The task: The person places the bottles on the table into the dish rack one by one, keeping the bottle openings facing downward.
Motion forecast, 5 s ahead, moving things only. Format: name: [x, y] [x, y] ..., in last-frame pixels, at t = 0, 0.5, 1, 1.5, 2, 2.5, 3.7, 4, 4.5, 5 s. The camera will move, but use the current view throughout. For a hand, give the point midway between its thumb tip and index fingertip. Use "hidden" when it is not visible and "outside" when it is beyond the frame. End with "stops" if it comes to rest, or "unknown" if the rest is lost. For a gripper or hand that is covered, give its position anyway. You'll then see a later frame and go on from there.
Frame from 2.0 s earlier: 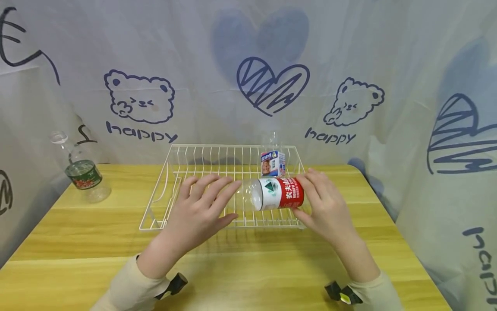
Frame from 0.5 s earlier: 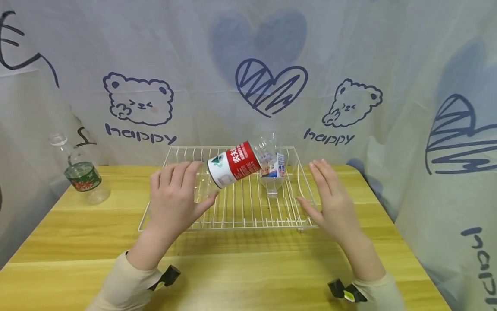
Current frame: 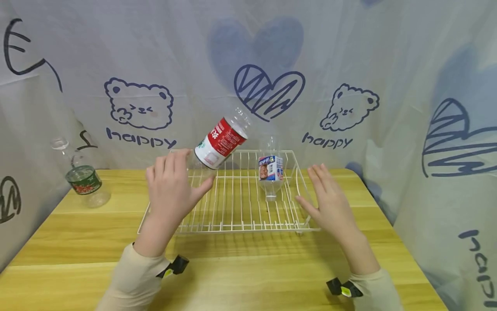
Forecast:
clear plastic bottle with red and white label: [215, 149] [217, 126] [227, 124] [236, 136] [233, 148] [232, 152] [236, 160] stops
left hand: [203, 164] [211, 145] [223, 141] [233, 151] [231, 160] [231, 165] [235, 170] [235, 170] [232, 162] [232, 156]
right hand: [298, 182] [291, 190] [289, 192] stops

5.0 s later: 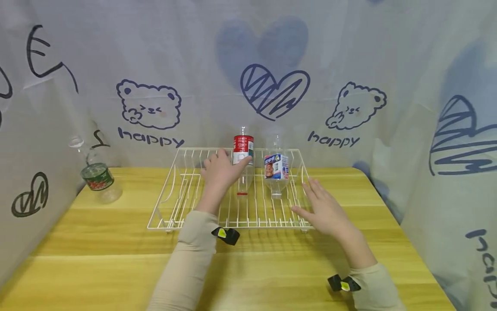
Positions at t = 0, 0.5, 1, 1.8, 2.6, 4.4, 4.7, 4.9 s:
clear plastic bottle with green label: [96, 172] [96, 172] [96, 172] [96, 172] [96, 172] [98, 171] [99, 164] [101, 159]
left hand: [238, 155] [218, 161] [180, 161] [130, 163] [86, 167] [109, 188] [111, 183] [112, 178]

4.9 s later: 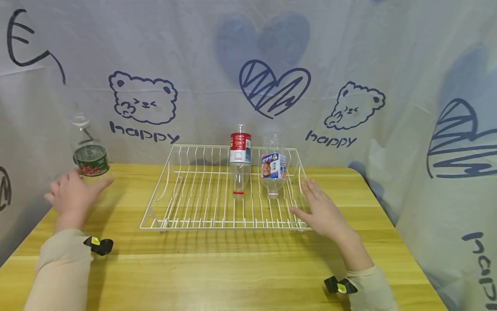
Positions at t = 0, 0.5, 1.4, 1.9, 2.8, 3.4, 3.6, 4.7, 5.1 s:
clear plastic bottle with green label: [91, 155] [109, 148] [166, 147] [200, 153] [239, 175] [254, 188] [258, 190] [271, 181] [266, 182]
left hand: [103, 174] [114, 166] [151, 159] [176, 161] [205, 169] [216, 175] [219, 176] [232, 177] [236, 185]

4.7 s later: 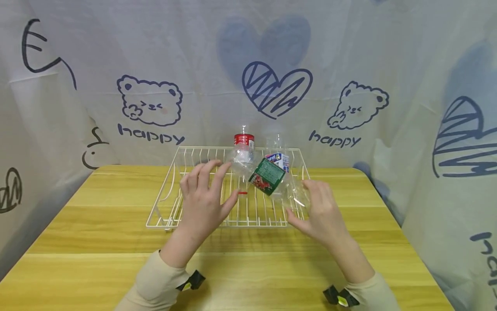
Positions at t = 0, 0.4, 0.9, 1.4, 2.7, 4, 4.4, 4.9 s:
clear plastic bottle with green label: [273, 181] [267, 182] [261, 181] [263, 180] [209, 145] [203, 149] [203, 153] [201, 157]
left hand: [234, 177] [239, 185] [244, 181] [254, 174] [206, 137] [202, 136] [204, 141] [201, 144]
right hand: [290, 195] [285, 198] [279, 199] [280, 198] [292, 182] unknown

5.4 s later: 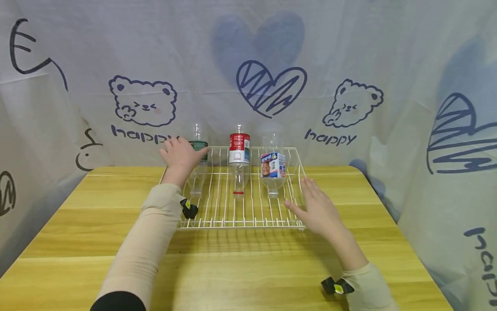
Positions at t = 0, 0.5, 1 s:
left hand: [197, 148] [198, 145] [192, 135]

